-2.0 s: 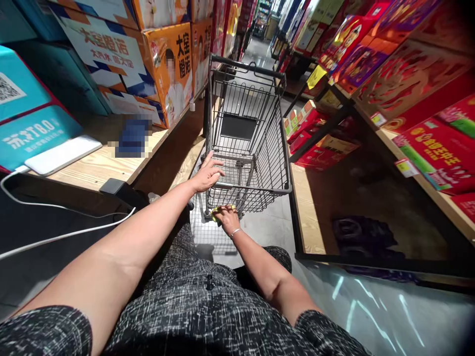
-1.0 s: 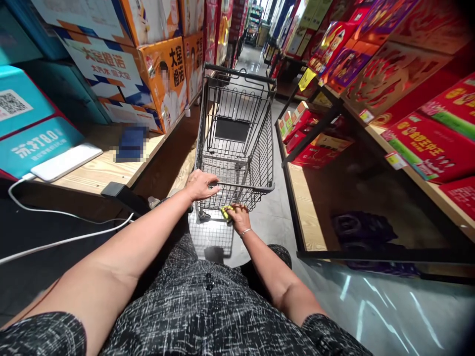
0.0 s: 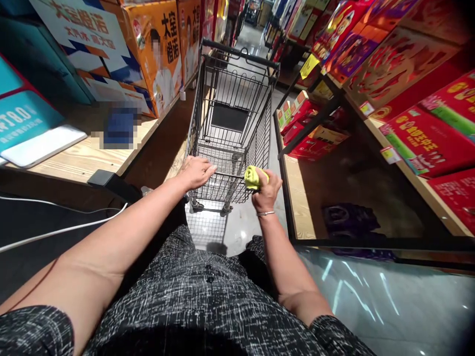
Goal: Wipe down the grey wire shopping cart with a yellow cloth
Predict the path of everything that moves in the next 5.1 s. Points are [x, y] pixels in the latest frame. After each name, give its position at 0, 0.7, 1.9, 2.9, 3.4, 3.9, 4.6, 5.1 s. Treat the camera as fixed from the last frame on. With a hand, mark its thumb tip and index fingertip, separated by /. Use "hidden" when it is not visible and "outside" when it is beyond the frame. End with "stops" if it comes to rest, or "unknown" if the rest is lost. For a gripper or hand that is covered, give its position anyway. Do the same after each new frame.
grey wire shopping cart: [232, 129] [232, 128] [229, 128] [239, 137] [247, 144] [246, 143] [249, 140] [257, 141]
yellow cloth: [254, 178] [239, 199] [248, 177] [227, 189] [251, 170] [211, 202] [247, 185] [219, 207]
left hand: [216, 168]/[214, 174] [224, 179]/[225, 174] [222, 177]/[220, 175] [218, 173]/[223, 173] [215, 171]/[217, 178] [211, 164]/[213, 179] [210, 169]/[208, 178] [220, 187]/[220, 184]
right hand: [260, 187]/[256, 172] [245, 202]/[239, 198] [249, 184]/[250, 179] [239, 194]/[226, 181] [260, 178]/[251, 161] [213, 207]/[206, 205] [242, 187]/[244, 179] [226, 211]/[219, 209]

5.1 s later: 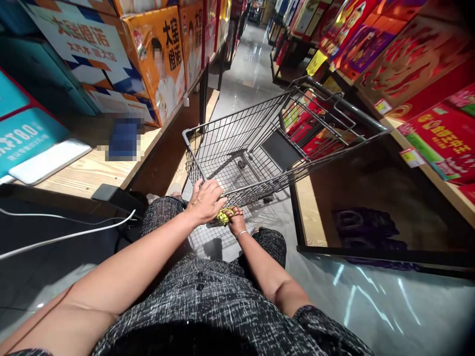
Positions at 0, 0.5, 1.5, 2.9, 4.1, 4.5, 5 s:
yellow cloth: [225, 215] [240, 185] [235, 176] [233, 197] [278, 161] [289, 161] [234, 188]
left hand: [225, 198]/[226, 194] [218, 195]/[219, 195] [204, 171]/[208, 172] [215, 171]/[216, 167] [219, 167]/[220, 161] [229, 166]/[232, 156] [236, 169]/[240, 159]
right hand: [231, 219]/[225, 216] [245, 194]/[244, 172] [239, 179]/[233, 171] [227, 202]/[223, 202] [288, 174]/[279, 155] [296, 173]/[293, 154] [236, 193]/[231, 190]

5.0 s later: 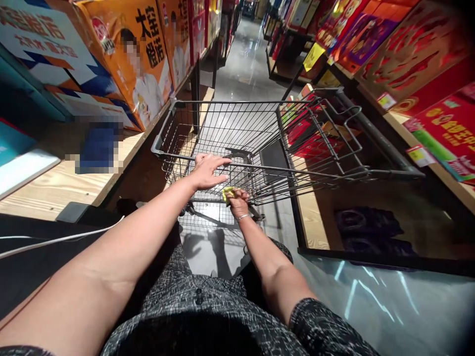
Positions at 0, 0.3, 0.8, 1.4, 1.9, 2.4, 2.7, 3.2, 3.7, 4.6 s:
grey wire shopping cart: [256, 148] [255, 147] [253, 147] [249, 146] [250, 147] [247, 150] [244, 153] [240, 154] [243, 156] [245, 161]
yellow cloth: [229, 194] [235, 195] [262, 180] [267, 188] [302, 185] [303, 170] [237, 167] [297, 173] [292, 181] [393, 215]
left hand: [228, 177]/[232, 164] [225, 174]/[230, 162] [232, 166]/[237, 154] [235, 165]/[240, 157] [237, 166]/[240, 158] [236, 168]/[240, 159] [237, 171]/[240, 163] [231, 167]/[238, 159] [232, 173]/[234, 156] [255, 186]/[265, 158]
right hand: [231, 199]/[226, 196] [236, 201]/[231, 198] [263, 186]/[260, 179] [269, 196]/[264, 192] [300, 191]/[306, 181] [301, 184]/[301, 165] [252, 175]/[244, 160] [307, 182]/[305, 172] [302, 192]/[298, 179] [395, 229]/[387, 204]

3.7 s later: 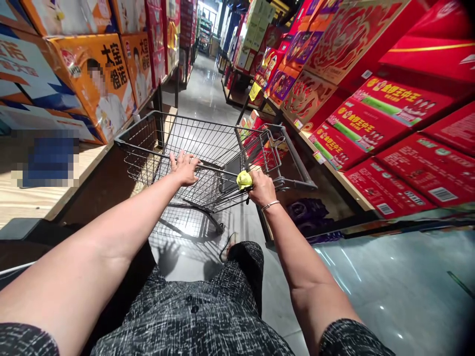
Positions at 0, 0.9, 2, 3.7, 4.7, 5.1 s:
grey wire shopping cart: [206, 163] [208, 166] [220, 163] [212, 161] [216, 163] [218, 163]
yellow cloth: [244, 179] [300, 191] [276, 186] hidden [221, 224] [282, 189]
left hand: [198, 178]/[199, 164] [219, 187]/[223, 164] [246, 195]/[248, 183] [228, 188]/[227, 173] unknown
right hand: [252, 186]/[248, 177] [302, 199]/[297, 185] [282, 191]/[280, 174] [284, 162]/[289, 159] [232, 224]/[212, 229] [289, 198]/[277, 187]

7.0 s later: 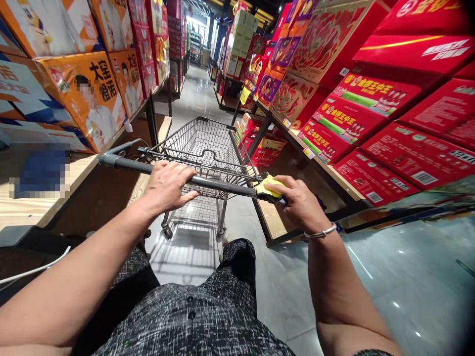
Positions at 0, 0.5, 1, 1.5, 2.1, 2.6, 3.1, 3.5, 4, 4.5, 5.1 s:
grey wire shopping cart: [202, 163] [203, 162] [199, 156] [192, 156] [191, 156] [207, 163] [214, 174] [215, 182] [213, 186] [213, 183] [214, 183]
yellow cloth: [270, 188] [250, 172] [216, 183] hidden hidden hidden [179, 156] [172, 141] [179, 134] [181, 166] [186, 164]
left hand: [199, 192]/[197, 177] [195, 179]/[189, 158] [225, 201]/[209, 192] [205, 189]/[204, 186] [184, 180]/[189, 177] [160, 163]/[169, 153] [169, 144]/[163, 137] [161, 135]/[152, 125] [149, 130]/[148, 119] stops
right hand: [278, 196]/[263, 185] [247, 184]/[249, 166] [216, 194]/[216, 175] [226, 172]/[217, 169] [219, 174]/[212, 172] [201, 174]/[197, 167] [184, 164]/[179, 156] [178, 152]/[176, 144] [185, 140]/[180, 133] [189, 169]/[177, 164] [190, 166]/[182, 161]

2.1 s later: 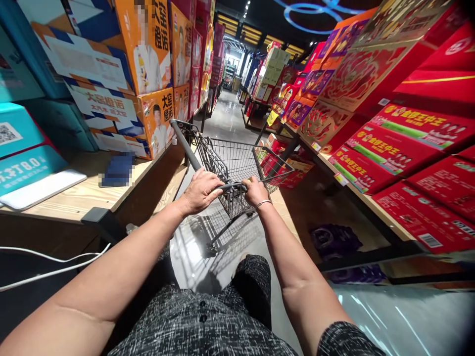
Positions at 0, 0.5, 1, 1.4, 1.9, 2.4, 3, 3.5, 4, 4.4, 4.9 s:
grey wire shopping cart: [226, 170] [240, 178] [243, 188] [243, 196] [239, 200] [240, 197] [240, 197] [237, 192] [233, 185] stops
yellow cloth: hidden hidden [214, 169] [212, 156] [215, 150] [211, 177] [215, 176] [224, 189] [236, 158] [240, 166] [240, 187]
left hand: [221, 190]/[225, 188] [202, 173]/[210, 166] [209, 158]/[204, 152] [202, 150]/[197, 141] [192, 145]/[193, 136] [191, 146]/[192, 135] [191, 144]/[191, 135] [195, 137]/[186, 127] [216, 170]/[216, 167] [217, 168]/[218, 170] [217, 168]/[216, 171]
right hand: [247, 189]/[240, 187] [231, 187]/[228, 180] [218, 176]/[214, 169] [216, 165]/[214, 159] [219, 155]/[216, 149] [217, 181]/[208, 175] [218, 178]/[212, 173] [226, 189]/[223, 188] [238, 160]/[236, 155] [246, 166]/[244, 163] [242, 191]/[238, 188]

